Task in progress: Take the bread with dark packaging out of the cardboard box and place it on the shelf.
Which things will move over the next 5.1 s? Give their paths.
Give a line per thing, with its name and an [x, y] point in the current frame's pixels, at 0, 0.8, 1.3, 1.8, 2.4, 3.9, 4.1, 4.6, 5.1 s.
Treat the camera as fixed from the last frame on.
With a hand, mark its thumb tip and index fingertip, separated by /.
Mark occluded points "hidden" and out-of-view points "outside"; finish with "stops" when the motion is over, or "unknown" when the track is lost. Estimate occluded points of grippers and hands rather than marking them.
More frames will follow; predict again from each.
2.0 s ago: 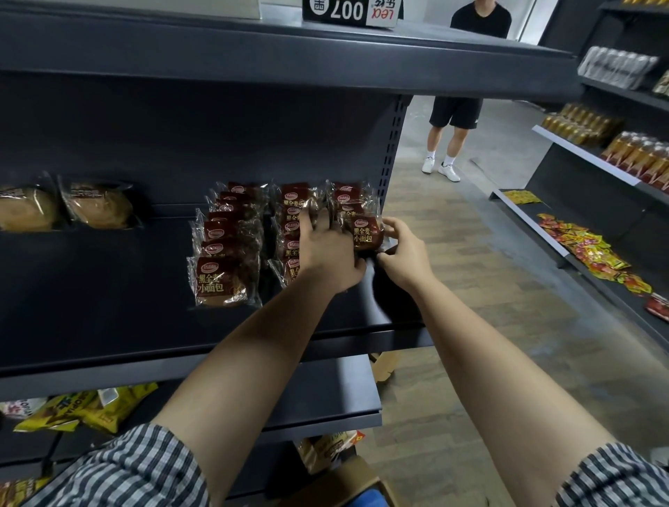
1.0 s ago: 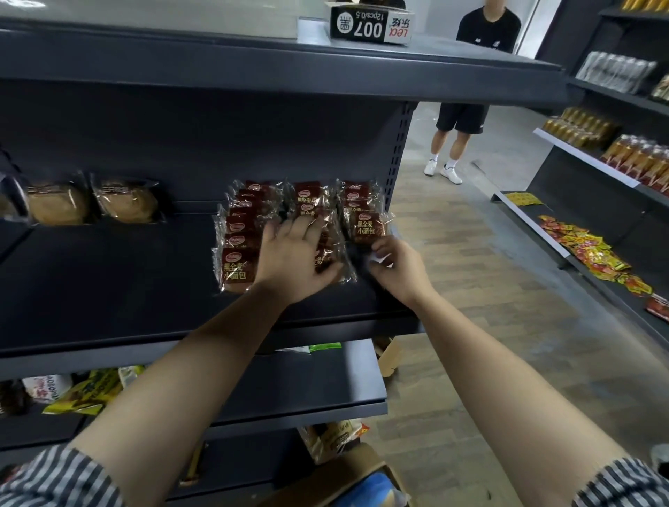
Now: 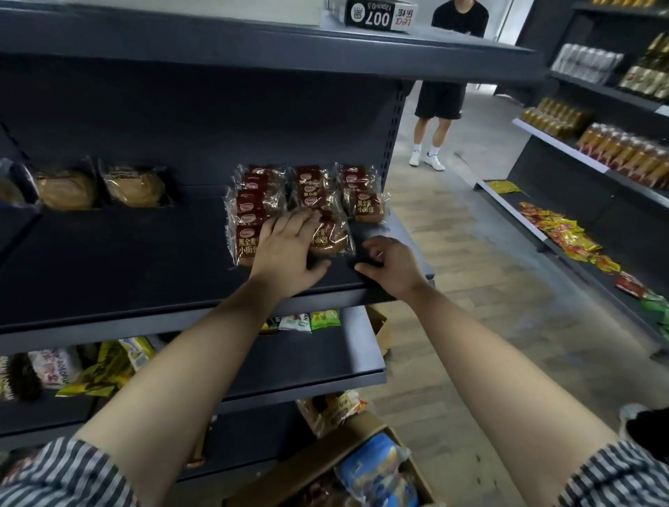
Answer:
dark brown bread packet: hidden outside outside outside outside outside outside outside [403, 445]
left hand: [326, 260]/[314, 211] [376, 413]/[400, 363] outside/[420, 470] outside/[346, 477] outside/[349, 484] outside/[398, 496] [400, 496]/[391, 493] [402, 499]/[402, 483] [371, 465]/[425, 396]
right hand: [357, 268]/[365, 248] [442, 435]/[457, 415] outside outside outside outside outside outside outside/[461, 452]

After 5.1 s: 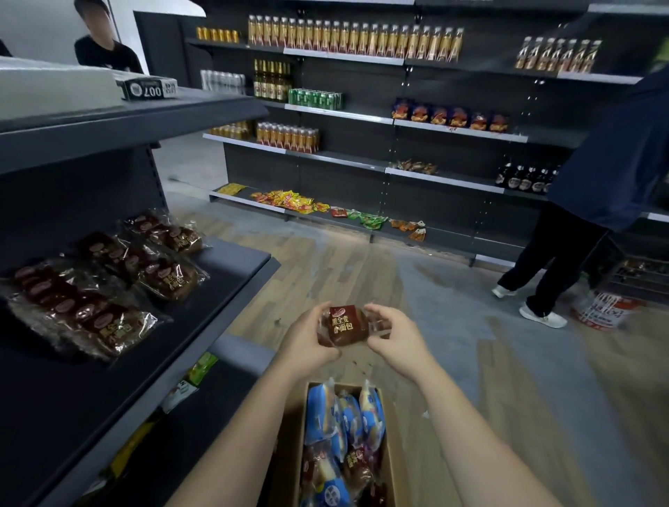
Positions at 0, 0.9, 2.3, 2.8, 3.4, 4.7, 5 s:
dark brown bread packet: [345, 325] [197, 319] [122, 335] [131, 340] stops
left hand: [339, 356]/[331, 302] [205, 344]/[152, 303] [136, 352]/[70, 314] [159, 351]/[89, 313] [299, 312]/[281, 273] [314, 481]/[299, 435] [315, 482]/[300, 437]
right hand: [371, 342]/[363, 307] [224, 311]/[206, 295] [169, 328]/[133, 300] [190, 324]/[160, 293] [324, 301]/[314, 275] [334, 486]/[334, 460] [325, 480]/[312, 455]

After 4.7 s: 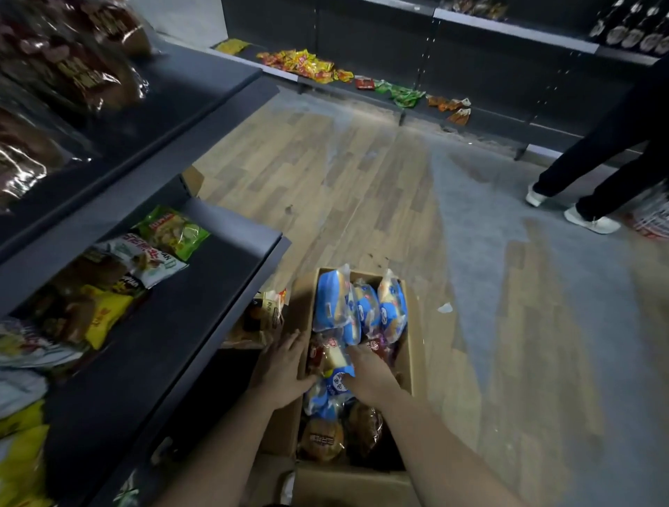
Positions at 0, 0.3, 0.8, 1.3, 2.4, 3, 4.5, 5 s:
dark brown bread packet: [324, 353] [321, 357] [331, 343] [392, 273] [393, 183] [387, 177] [222, 83] [113, 84]
left hand: [321, 370]/[305, 322] [322, 370]/[306, 324] [324, 355]/[305, 309] [396, 308]/[363, 261] [398, 229]/[387, 237] [376, 221]/[381, 150] [230, 130]/[180, 54] [132, 117]/[55, 44]
right hand: [344, 377]/[345, 350] [334, 369]/[320, 343] [349, 338]/[334, 331] [372, 272]/[396, 268] [395, 221]/[410, 208] [410, 173]/[417, 166] [262, 99]/[221, 57] [172, 98]/[115, 45]

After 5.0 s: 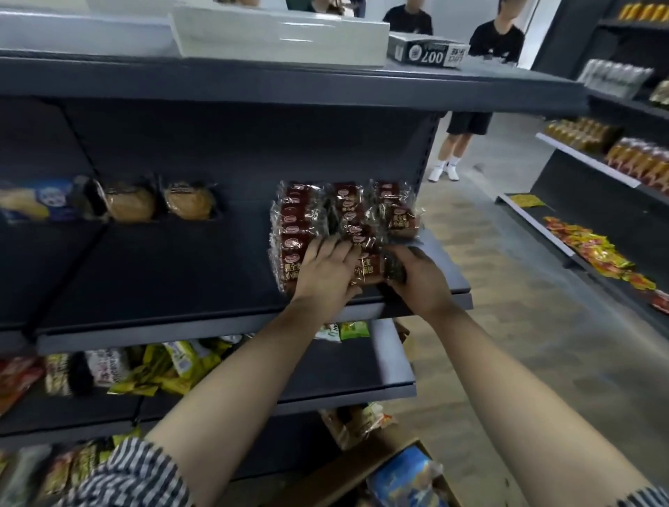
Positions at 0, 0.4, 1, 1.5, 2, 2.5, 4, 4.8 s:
left hand: [361, 285]/[358, 242] [358, 275]/[354, 228] [354, 273]/[350, 228] [380, 281]/[377, 235] [501, 367]/[517, 311] [483, 429]/[513, 376] outside outside
right hand: [392, 281]/[386, 247] [387, 274]/[380, 237] [388, 275]/[379, 237] [418, 284]/[420, 245] [575, 401]/[595, 361] [565, 506]/[603, 477] outside outside

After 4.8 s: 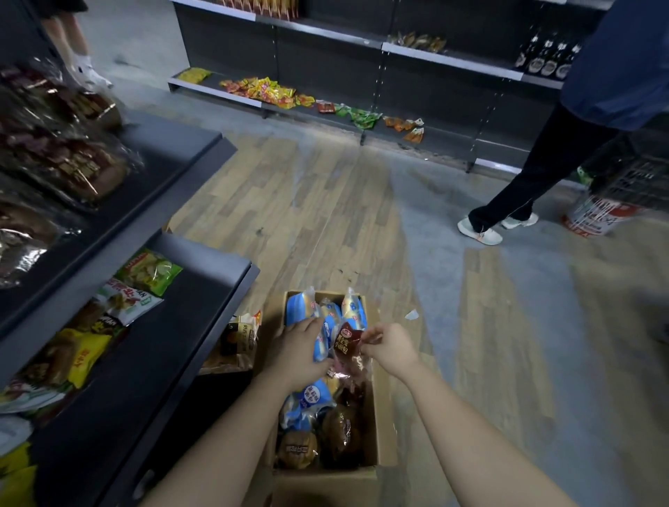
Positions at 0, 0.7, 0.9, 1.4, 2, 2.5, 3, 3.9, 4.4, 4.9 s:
dark brown bread packet: [348, 343] [355, 324] [354, 322] [360, 302] [349, 298] [321, 267] [280, 220] [174, 144] [157, 120] [115, 116]
left hand: [334, 357]/[323, 311] [349, 349]/[354, 297] [348, 344]/[353, 297] [363, 317]/[324, 268] [332, 297]/[318, 297] [309, 299]/[295, 227] [273, 250]/[251, 203] [182, 177]/[126, 142] [162, 135]/[113, 108] [123, 133]/[61, 99]
right hand: [364, 351]/[363, 345] [376, 317]/[385, 302] [377, 307]/[383, 301] [381, 299]/[380, 300] [370, 326]/[369, 263] [344, 290]/[345, 241] [311, 232]/[295, 189] [207, 153]/[179, 122] [187, 128]/[160, 97] [143, 122]/[116, 90]

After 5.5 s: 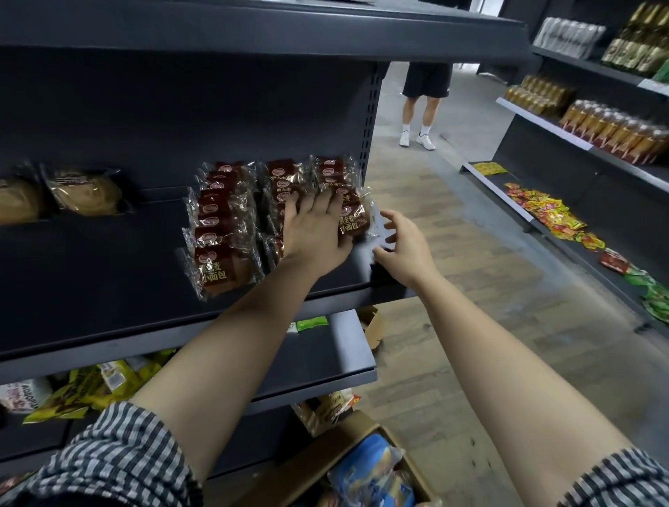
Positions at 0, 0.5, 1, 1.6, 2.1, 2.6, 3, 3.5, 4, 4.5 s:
left hand: [350, 233]/[338, 189] [394, 291]/[392, 242] [419, 382]/[435, 321] [363, 501]/[390, 438] outside/[346, 504] outside outside outside outside outside
right hand: [379, 248]/[383, 212] [425, 293]/[435, 260] [465, 397]/[487, 361] outside outside outside outside outside outside outside

